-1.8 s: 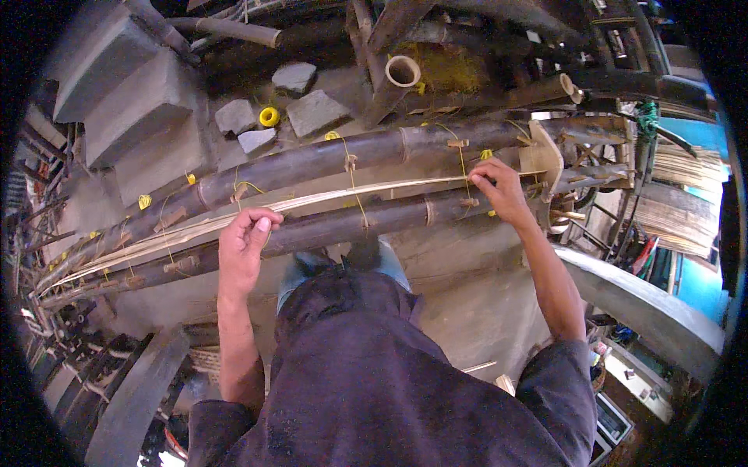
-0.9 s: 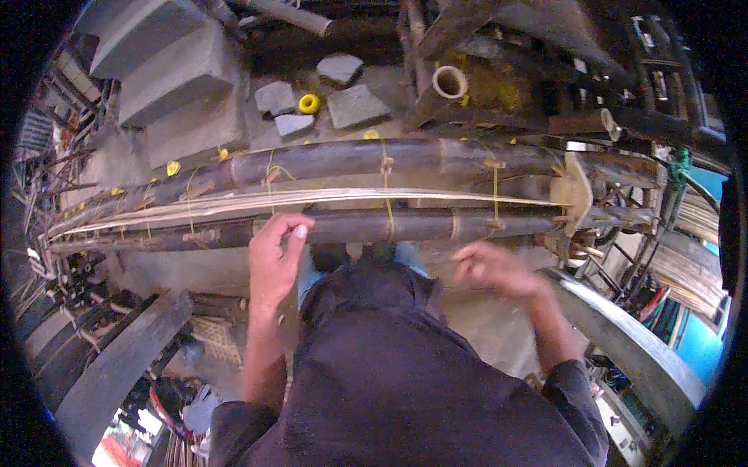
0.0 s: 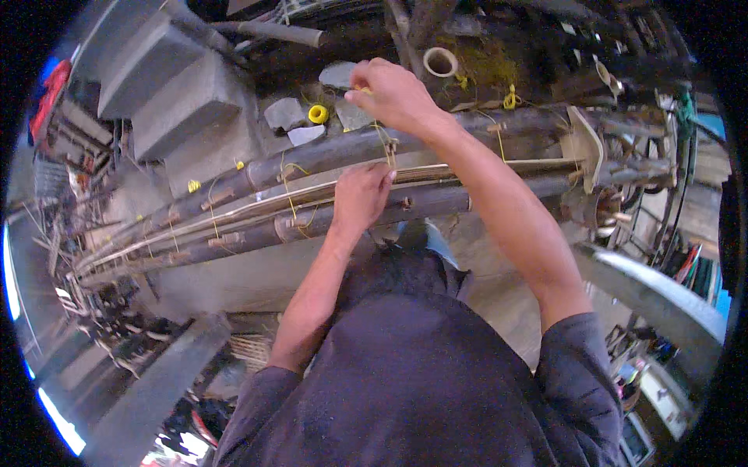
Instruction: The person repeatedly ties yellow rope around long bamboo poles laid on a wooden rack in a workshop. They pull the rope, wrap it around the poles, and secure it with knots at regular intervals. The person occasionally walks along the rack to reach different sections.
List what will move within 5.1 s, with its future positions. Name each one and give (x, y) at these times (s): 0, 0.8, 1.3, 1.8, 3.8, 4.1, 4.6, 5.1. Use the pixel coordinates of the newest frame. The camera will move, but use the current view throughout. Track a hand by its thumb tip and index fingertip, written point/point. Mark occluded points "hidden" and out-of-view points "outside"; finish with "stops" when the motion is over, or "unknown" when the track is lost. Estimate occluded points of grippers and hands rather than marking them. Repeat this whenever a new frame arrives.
yellow twine bundle: (363, 92) (353, 281) hidden hidden hidden hidden hidden hidden
yellow twine bundle: (352, 144) (337, 41) (347, 173) hidden hidden hidden hidden hidden
yellow twine bundle: hidden hidden hidden (221, 166) (220, 107) (219, 268) (291, 253) (291, 253)
yellow twine bundle: hidden hidden hidden hidden hidden (204, 161) (179, 119) hidden
left hand: (392, 178)/(387, 175) (400, 102)/(398, 116) (309, 106)/(311, 100) (312, 191)/(310, 190) (237, 216)/(236, 216) (206, 187)/(222, 196) (205, 139)/(213, 132) (134, 171)/(137, 162)
right hand: (358, 93)/(363, 92) (369, 261)/(378, 259) (327, 257)/(341, 237) (278, 119)/(287, 114) (219, 166)/(228, 171) (226, 285)/(237, 286) (236, 222)/(233, 211) (221, 278)/(228, 271)

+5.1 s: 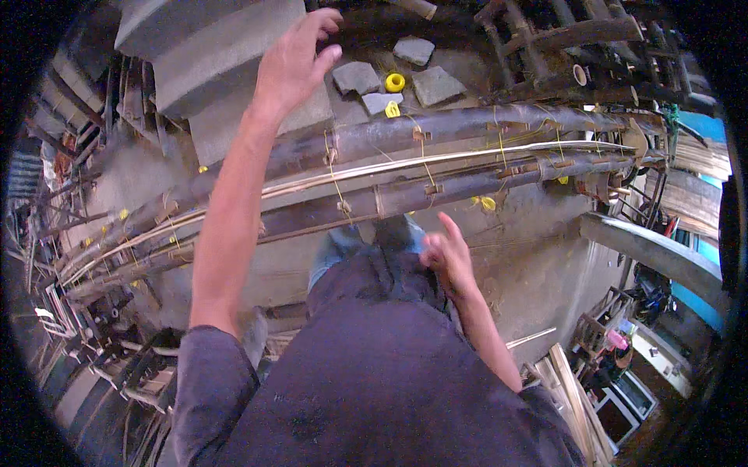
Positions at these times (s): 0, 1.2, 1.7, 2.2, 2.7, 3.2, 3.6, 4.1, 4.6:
yellow twine bundle: (392, 110) (395, 172) (454, 204) hidden hidden hidden hidden hidden hidden
yellow twine bundle: hidden hidden (425, 89) (365, 107) (365, 107) (365, 107) hidden hidden hidden
yellow twine bundle: hidden hidden hidden (327, 224) (293, 146) (276, 105) hidden hidden hidden
yellow twine bundle: hidden hidden hidden hidden (353, 205) (349, 240) (349, 240) hidden hidden
yellow twine bundle: hidden hidden hidden hidden hidden hidden hidden (211, 150) (179, 145)
left hand: (353, 53)/(353, 43) (416, 168)/(408, 165) (400, 75)/(386, 81) (338, 186)/(335, 173) (332, 176)/(326, 171) (336, 100)/(328, 119) (217, 147)/(223, 137) (249, 196)/(245, 191) (213, 146)/(223, 168)
right hand: (432, 235)/(426, 228) (404, 170)/(390, 155) (451, 180)/(451, 164) (346, 208)/(338, 206) (305, 175)/(310, 170) (364, 189)/(353, 176) (258, 259)/(262, 245) (232, 128)/(248, 134) (247, 274)/(233, 258)

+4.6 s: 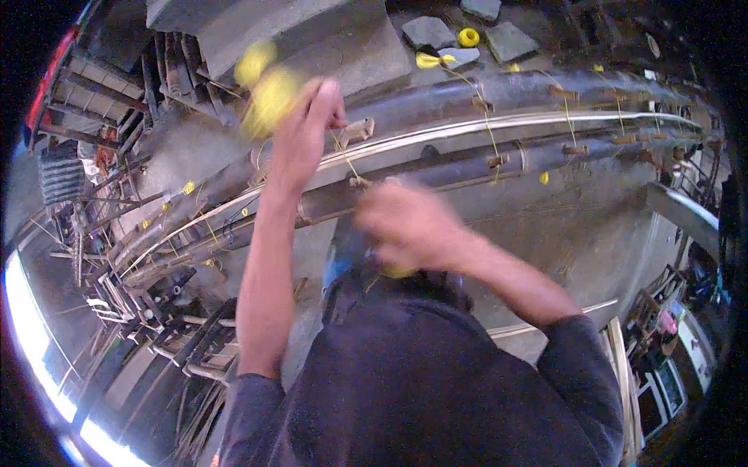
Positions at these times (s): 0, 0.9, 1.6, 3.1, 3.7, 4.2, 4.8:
yellow twine bundle: (269, 93) (276, 125) hidden hidden hidden hidden hidden
yellow twine bundle: hidden hidden hidden (197, 164) (221, 122) hidden hidden
yellow twine bundle: hidden hidden hidden (200, 258) (222, 256) (236, 255) (171, 251)
left hand: (331, 87)/(341, 115) (245, 140)/(251, 122) (290, 168)/(289, 162) (224, 200)/(225, 192) (211, 139)/(219, 148) (164, 228)/(168, 217) (179, 221)/(180, 215)
right hand: (381, 241)/(365, 222) (328, 257)/(326, 248) (225, 105)/(235, 117) (198, 153)/(213, 146) (255, 264)/(258, 262) (219, 265)/(225, 257) (156, 178)/(163, 177)

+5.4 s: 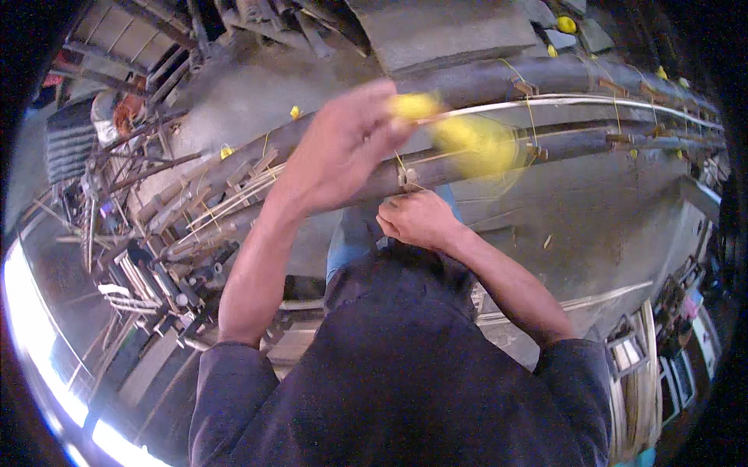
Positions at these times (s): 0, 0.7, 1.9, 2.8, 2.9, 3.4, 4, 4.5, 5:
yellow twine bundle: (467, 140) (285, 130) hidden hidden hidden hidden hidden hidden hidden
yellow twine bundle: (294, 112) (294, 112) (249, 134) (254, 150) (283, 270) (329, 219) stops
left hand: (388, 97)/(381, 100) (257, 198)/(272, 175) (285, 170)/(288, 168) (285, 172)/(289, 170) (289, 173)/(294, 173) (286, 84)/(287, 98) (217, 285)/(227, 283) (248, 239)/(260, 227) (280, 182)/(294, 175)
right hand: (382, 219)/(393, 219) (314, 247)/(318, 234) (267, 135)/(290, 133) (233, 170)/(244, 183) (288, 258)/(295, 255) (299, 163)/(299, 159) (317, 148)/(329, 140) (307, 151)/(311, 144) (329, 138)/(339, 130)

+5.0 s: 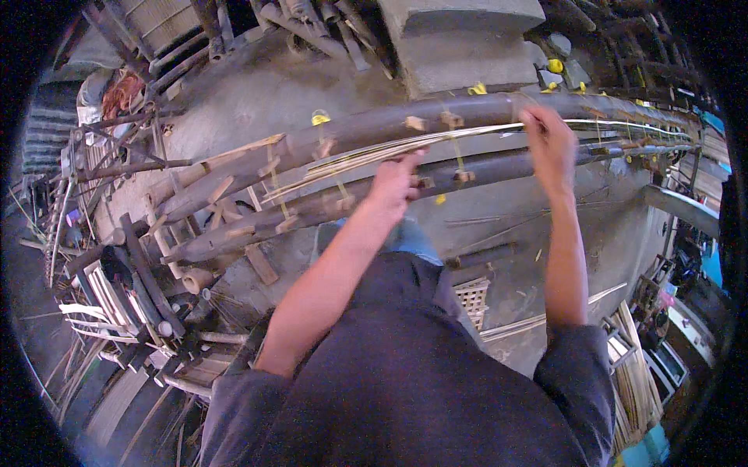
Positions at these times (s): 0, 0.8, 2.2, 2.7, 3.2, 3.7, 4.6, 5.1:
yellow twine bundle: hidden (269, 162) (182, 54) (271, 133) (294, 50) (305, 112) hidden hidden
left hand: (420, 153)/(425, 151) (338, 169)/(337, 164) (169, 50)/(194, 34) (250, 144)/(250, 127) (279, 64)/(291, 25) (198, 138)/(199, 117) (275, 181)/(273, 175) (254, 197)/(255, 182)
right hand: (516, 119)/(518, 116) (236, 150)/(246, 139) (314, 167)/(306, 146) (274, 130)/(285, 123) (354, 90)/(355, 95) (327, 171)/(327, 166) (298, 183)/(299, 175) (320, 178)/(317, 171)

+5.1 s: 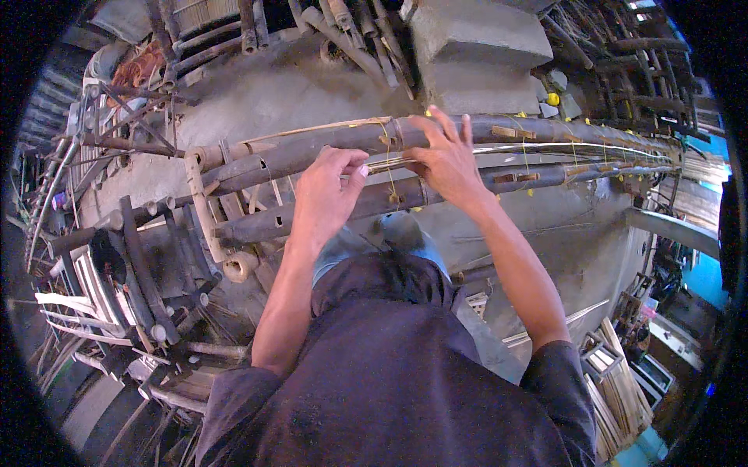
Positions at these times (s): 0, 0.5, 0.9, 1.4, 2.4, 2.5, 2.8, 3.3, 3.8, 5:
yellow twine bundle: hidden hidden hidden hidden (396, 52) (391, 59) (324, 34) hidden hidden hidden
yellow twine bundle: hidden hidden hidden hidden (369, 240) (373, 239) (416, 228) hidden hidden hidden
long thin bamboo strip: hidden hidden hidden hidden hidden hidden hidden (474, 235) (474, 235) (574, 234)
left hand: (363, 170)/(363, 157) (366, 163)/(362, 158) (366, 99)/(351, 85) (373, 181)/(367, 175) (376, 98)/(369, 113) (369, 94)/(361, 107) (331, 22)/(328, 37) (478, 121)/(474, 101) (575, 185)/(578, 173) (544, 263)/(539, 260)
right hand: (415, 165)/(414, 158) (439, 160)/(440, 157) (450, 264)/(448, 250) (426, 197)/(433, 195) (354, 261)/(356, 259) (353, 268)/(355, 265) (422, 323)/(419, 308) (494, 273)/(496, 261) (474, 238)/(471, 239) (601, 246)/(598, 244)

